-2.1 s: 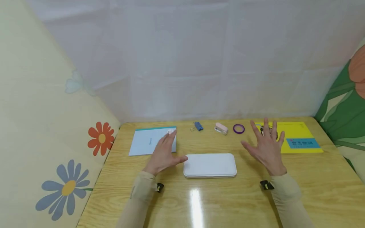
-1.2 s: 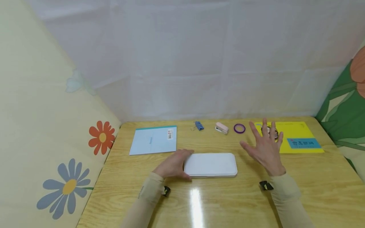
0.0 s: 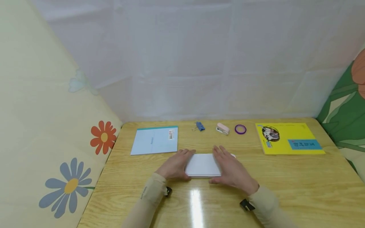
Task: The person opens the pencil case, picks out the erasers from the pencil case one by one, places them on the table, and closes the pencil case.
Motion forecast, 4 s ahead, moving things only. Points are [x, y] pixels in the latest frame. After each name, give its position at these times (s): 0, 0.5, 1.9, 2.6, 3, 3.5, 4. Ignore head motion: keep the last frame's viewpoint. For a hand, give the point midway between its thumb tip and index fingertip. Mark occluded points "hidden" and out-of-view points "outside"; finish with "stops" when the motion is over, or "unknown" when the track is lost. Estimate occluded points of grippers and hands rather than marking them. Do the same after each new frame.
right hand: [199, 163] [199, 168] [198, 163] [198, 165] [198, 163] [198, 156] [198, 145]

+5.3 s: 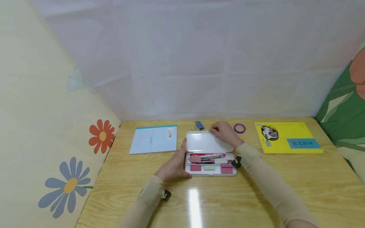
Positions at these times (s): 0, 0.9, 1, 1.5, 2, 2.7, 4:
salmon pink eraser: [196, 159] [196, 159] [196, 159] [196, 159] [196, 159] [196, 160] [240, 149]
right hand: [197, 130] [202, 139] [199, 144] [186, 156] [182, 158] [182, 157] [226, 146]

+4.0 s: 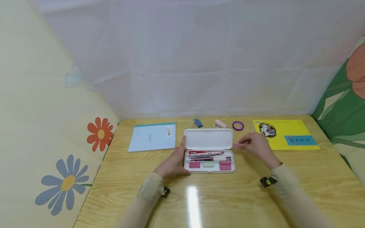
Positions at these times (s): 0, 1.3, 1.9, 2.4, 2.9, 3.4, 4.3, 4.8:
salmon pink eraser: [238, 146] [248, 147] hidden hidden [248, 147] stops
white eraser: [220, 158] [220, 158] [220, 158] [220, 158] [220, 158] [219, 158] [222, 157] [234, 154]
right hand: [224, 144] [235, 144] [228, 143] [214, 152] [209, 157] [209, 156] [213, 154] [225, 150]

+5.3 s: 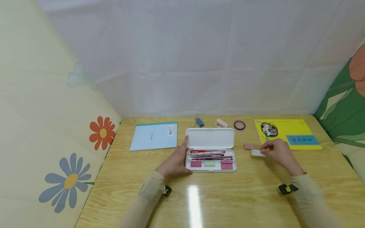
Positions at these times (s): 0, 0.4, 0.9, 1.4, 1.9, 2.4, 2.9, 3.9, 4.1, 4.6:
right hand: [247, 150] [250, 153] [249, 153] [241, 149] [217, 151] [188, 160] [185, 162] stops

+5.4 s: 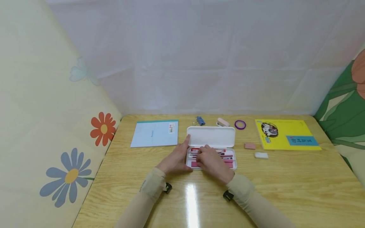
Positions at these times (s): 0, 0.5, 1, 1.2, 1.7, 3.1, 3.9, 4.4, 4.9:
dark pink eraser: [196, 164] [196, 165] [202, 161] [209, 160] [239, 156] [246, 162] stops
right hand: [185, 161] [186, 162] [191, 160] [198, 159] [227, 154] [233, 160] [207, 159] [200, 161] [198, 161]

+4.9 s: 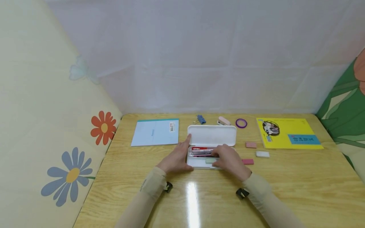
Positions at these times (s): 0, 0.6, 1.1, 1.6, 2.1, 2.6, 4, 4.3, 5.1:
pale green eraser: [210, 161] [210, 161] [212, 160] [225, 156] [255, 156] [270, 163] hidden [271, 165] [271, 165]
right hand: [199, 160] [200, 161] [201, 159] [214, 155] [243, 153] [257, 159] [229, 155] [222, 157] [217, 159]

